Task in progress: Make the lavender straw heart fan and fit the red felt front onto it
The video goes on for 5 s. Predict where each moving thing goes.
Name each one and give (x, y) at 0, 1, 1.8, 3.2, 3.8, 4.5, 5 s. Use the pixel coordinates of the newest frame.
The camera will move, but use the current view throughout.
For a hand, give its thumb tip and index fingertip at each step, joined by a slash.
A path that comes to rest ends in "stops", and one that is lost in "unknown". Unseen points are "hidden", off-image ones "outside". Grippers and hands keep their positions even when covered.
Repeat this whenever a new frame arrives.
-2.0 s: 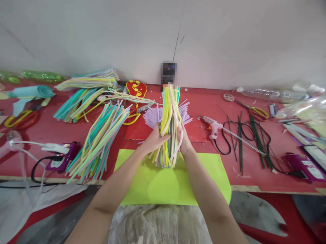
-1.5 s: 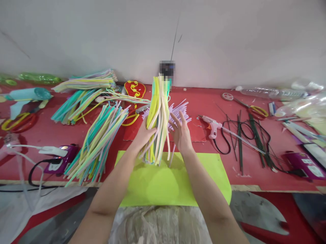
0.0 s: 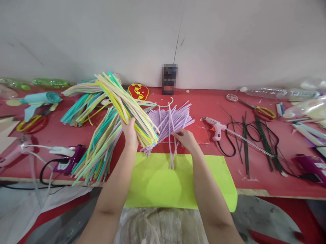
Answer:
bundle of mixed pastel pipe cleaners: (129, 112) (164, 123) (168, 127) (170, 125) (169, 125) stops
left hand: (135, 118)/(125, 108) (162, 129)/(160, 120) (170, 135)/(170, 129) (164, 134)/(164, 123) (166, 130)/(166, 123) (164, 129)/(163, 126) (165, 132)/(165, 128)
right hand: (172, 133)/(176, 138) (176, 125)/(167, 123) (170, 128)/(167, 121) (168, 134)/(169, 126) (167, 134)/(169, 125) (170, 133)/(166, 131) (168, 135)/(166, 130)

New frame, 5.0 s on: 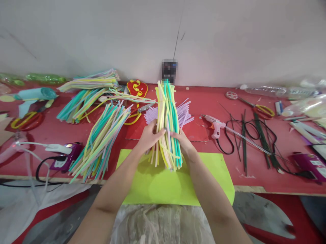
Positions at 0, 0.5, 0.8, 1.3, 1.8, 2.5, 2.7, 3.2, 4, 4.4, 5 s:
bundle of mixed pastel pipe cleaners: (167, 125) (167, 124) (168, 126) (168, 125) (164, 127) (145, 114) (155, 120) (165, 127) (165, 126) (165, 127) (165, 129)
few lavender pipe cleaners: (168, 133) (169, 132) (182, 133) (181, 129) (194, 136) (174, 130) (174, 130) hidden hidden hidden hidden
left hand: (164, 129)/(164, 125) (164, 131)/(165, 125) (166, 133)/(166, 126) (170, 132)/(168, 122) (168, 133)/(165, 124) (150, 120)/(148, 114) (159, 125)/(157, 118) (174, 138)/(173, 126) (169, 130)/(165, 123) (163, 129)/(161, 120) (161, 128)/(161, 119)
right hand: (167, 133)/(165, 128) (167, 135)/(165, 127) (181, 124)/(163, 127) (182, 120)/(164, 120) (192, 123)/(182, 115) (188, 124)/(188, 116) (181, 121)/(177, 118) (169, 128)/(167, 118) (170, 129)/(170, 119) (170, 127)/(172, 118) (172, 128)/(172, 118)

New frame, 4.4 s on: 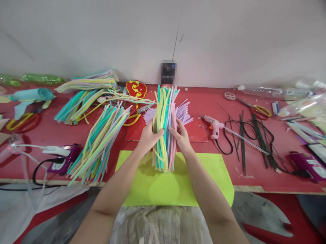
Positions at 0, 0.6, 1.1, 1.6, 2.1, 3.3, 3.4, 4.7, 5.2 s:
bundle of mixed pastel pipe cleaners: (165, 128) (165, 130) (165, 128) (168, 128) (168, 129) (151, 120) (160, 126) (167, 125) (152, 109)
few lavender pipe cleaners: hidden hidden (168, 127) (174, 122) (187, 131) (171, 131) hidden hidden hidden
small bunch of lavender pipe cleaners: hidden hidden hidden hidden hidden hidden hidden (168, 132) (158, 118)
left hand: (162, 130)/(160, 121) (160, 129)/(160, 120) (164, 131)/(162, 119) (169, 133)/(165, 118) (170, 138)/(165, 120) (149, 126)/(152, 122) (156, 127)/(159, 127) (165, 131)/(167, 128) (156, 122)/(151, 111)
right hand: (170, 128)/(172, 118) (171, 129)/(172, 118) (169, 132)/(172, 118) (167, 131)/(172, 115) (189, 126)/(182, 120) (182, 126)/(178, 121) (176, 125)/(170, 120) (176, 124)/(179, 125) (160, 137)/(162, 134)

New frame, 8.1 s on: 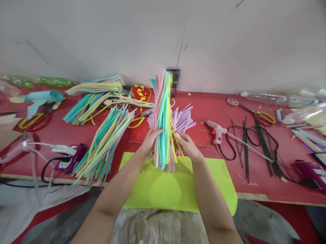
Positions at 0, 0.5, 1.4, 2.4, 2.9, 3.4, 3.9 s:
bundle of mixed pastel pipe cleaners: (164, 120) (169, 120) (166, 120) (166, 115) (166, 112) (165, 113) (163, 114)
left hand: (164, 129)/(166, 124) (165, 130)/(167, 120) (171, 133)/(164, 120) (162, 132)/(162, 121) (166, 132)/(161, 122) (163, 131)/(161, 122) (167, 130)/(160, 118)
right hand: (175, 134)/(174, 143) (167, 141)/(163, 136) (168, 140)/(173, 139) (169, 136)/(172, 138) (171, 136)/(170, 134) (168, 136)/(167, 134) (173, 134)/(172, 136)

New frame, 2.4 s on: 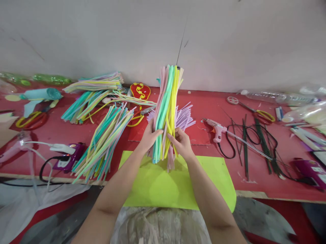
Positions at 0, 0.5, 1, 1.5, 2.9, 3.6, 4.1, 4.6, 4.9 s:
bundle of mixed pastel pipe cleaners: (166, 114) (165, 111) (164, 111) (162, 112) (162, 111) (161, 111) (122, 106) (120, 107) (138, 111)
pair of lavender pipe cleaners: hidden hidden hidden hidden hidden (168, 114) (181, 126) (183, 118) (176, 130)
left hand: (162, 130)/(161, 120) (165, 131)/(160, 120) (163, 130)/(160, 121) (167, 128)/(159, 116) (170, 133)/(163, 122) (166, 132)/(161, 122) (137, 116)/(132, 113) (134, 115)/(129, 113) (145, 119)/(146, 117)
right hand: (168, 135)/(172, 136) (170, 134)/(170, 132) (167, 135)/(167, 133) (173, 133)/(172, 135) (170, 134)/(171, 135) (168, 135)/(168, 138) (181, 132)/(180, 136) (180, 128)/(182, 133) (177, 128)/(179, 137)

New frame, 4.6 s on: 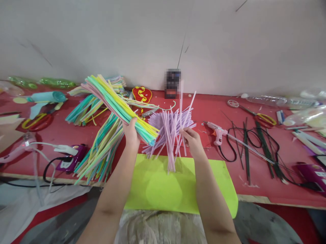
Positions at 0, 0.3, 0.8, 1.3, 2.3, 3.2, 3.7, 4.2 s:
bundle of mixed pastel pipe cleaners: (122, 110) (140, 114) (169, 127) (163, 127) (149, 121) (159, 125) (117, 135) (112, 136)
pair of lavender pipe cleaners: (184, 121) (177, 133) hidden hidden hidden hidden hidden hidden
left hand: (136, 118)/(131, 116) (147, 122)/(148, 120) (171, 138)/(173, 130) (163, 127)/(165, 125) (150, 122)/(151, 120) (165, 133)/(161, 121) (124, 144)/(123, 126) (117, 143)/(119, 130)
right hand: (180, 130)/(183, 136) (177, 130)/(180, 140) (172, 138)/(165, 136) (169, 136)/(172, 137) (190, 127)/(184, 131) (166, 139)/(163, 139) stops

